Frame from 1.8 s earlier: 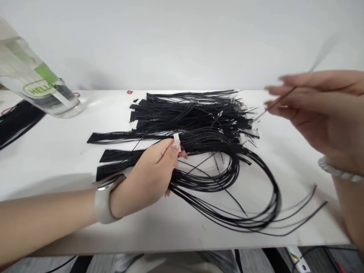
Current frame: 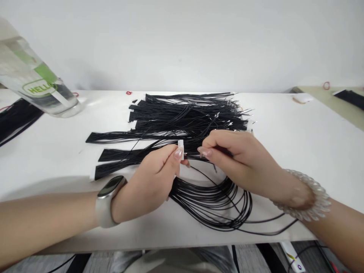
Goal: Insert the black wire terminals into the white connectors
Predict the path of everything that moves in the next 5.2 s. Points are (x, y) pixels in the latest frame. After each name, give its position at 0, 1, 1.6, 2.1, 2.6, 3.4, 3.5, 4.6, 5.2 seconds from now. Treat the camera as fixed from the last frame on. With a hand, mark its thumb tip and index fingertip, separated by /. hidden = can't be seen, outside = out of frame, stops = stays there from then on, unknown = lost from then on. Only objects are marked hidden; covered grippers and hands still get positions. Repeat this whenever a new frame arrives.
black wire harness with white connectors: (206, 193) (224, 183) (214, 175) (213, 174) (212, 182) (210, 199) (210, 199) (211, 204) (208, 208)
left hand: (183, 148)/(177, 171) (175, 142)/(172, 168) (172, 138)/(171, 163) (173, 138)/(170, 162) (176, 142)/(171, 168) (184, 151)/(179, 176) (183, 150)/(178, 176) (187, 154)/(181, 178) (187, 157)/(184, 183)
right hand: (205, 151)/(209, 159) (235, 159)/(270, 154) (193, 190)/(201, 202) (235, 151)/(236, 156) (294, 97)/(304, 57) (207, 158)/(203, 164) (209, 158)/(201, 162) (217, 160)/(212, 169) (212, 162)/(211, 170)

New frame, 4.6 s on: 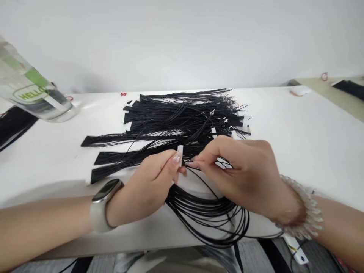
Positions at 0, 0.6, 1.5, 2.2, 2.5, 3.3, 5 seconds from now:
black wire harness with white connectors: (205, 203) (203, 208) (202, 203) (203, 205) (202, 205) (203, 207) (209, 174)
left hand: (181, 154)/(175, 178) (180, 158)/(179, 183) (178, 152)/(174, 177) (179, 154)/(179, 177) (179, 154)/(178, 179) (179, 156)/(177, 181) (164, 137)/(165, 163)
right hand: (210, 159)/(205, 168) (206, 161)/(205, 169) (210, 157)/(205, 161) (216, 158)/(205, 164) (218, 158)/(205, 166) (217, 165)/(206, 176) unknown

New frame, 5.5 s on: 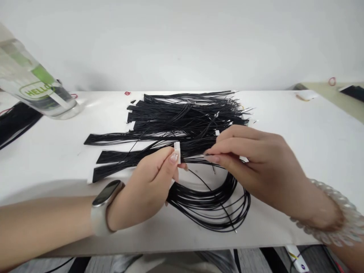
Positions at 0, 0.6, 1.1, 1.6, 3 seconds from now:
black wire harness with white connectors: (206, 193) (209, 200) (216, 206) (268, 149) hidden
left hand: (178, 152)/(173, 177) (181, 157)/(171, 180) (186, 162)/(173, 184) (192, 223)/(169, 247) (71, 158)/(72, 144)
right hand: (216, 154)/(212, 158) (204, 158)/(206, 168) (196, 180)/(194, 150) outside/(347, 61) (236, 127)/(230, 119)

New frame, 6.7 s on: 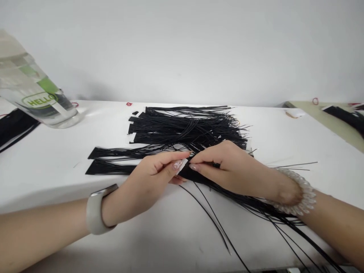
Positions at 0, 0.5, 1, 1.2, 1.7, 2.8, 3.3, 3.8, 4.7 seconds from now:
black wire harness with white connectors: (227, 190) (229, 192) (225, 174) (228, 174) (233, 190) (236, 95) (276, 149) (232, 182) (213, 179)
left hand: (183, 161)/(190, 154) (182, 161)/(188, 157) (175, 156)/(179, 157) (175, 154)/(176, 156) (195, 212)/(178, 197) (149, 112)/(147, 118) (198, 174)/(194, 174) (170, 157)/(173, 162) (156, 145)/(163, 155)
right hand: (198, 165)/(208, 177) (207, 166)/(199, 170) (284, 130)/(281, 132) (314, 114)/(317, 115) (337, 84)/(342, 98) unknown

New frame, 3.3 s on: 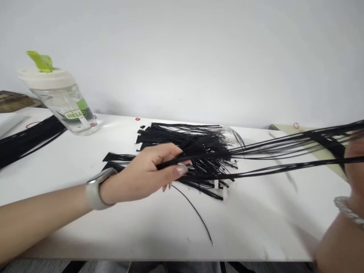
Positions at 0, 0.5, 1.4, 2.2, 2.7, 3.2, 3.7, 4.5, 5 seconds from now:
black wire harness with white connectors: (239, 158) (208, 183) (198, 182) (196, 178) (200, 184) (195, 184) (193, 190) (201, 197) (191, 195)
left hand: (185, 169)/(183, 170) (168, 159)/(170, 165) (159, 151)/(163, 160) (156, 150)/(160, 156) (159, 157)/(164, 163) (160, 154)/(165, 161) (163, 164)/(169, 174) (162, 165)/(164, 175) (165, 165)/(167, 175)

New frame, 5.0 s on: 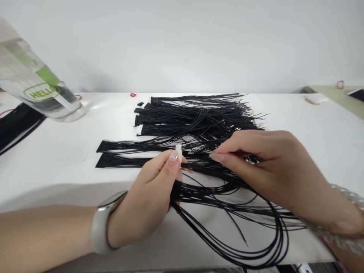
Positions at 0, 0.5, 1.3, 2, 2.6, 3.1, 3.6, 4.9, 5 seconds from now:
black wire harness with white connectors: (225, 199) (223, 201) (223, 199) (224, 208) (229, 185) (231, 184) (232, 187) (235, 197) (235, 197)
left hand: (178, 155)/(182, 167) (180, 157)/(183, 169) (183, 157)/(184, 174) (188, 163)/(185, 184) (171, 146)/(174, 161) (176, 148)/(178, 165) (179, 152)/(180, 168) (182, 155)/(184, 173) (182, 155)/(184, 172)
right hand: (219, 156)/(220, 161) (217, 158)/(214, 163) (221, 162)/(217, 167) (213, 164)/(211, 163) unknown

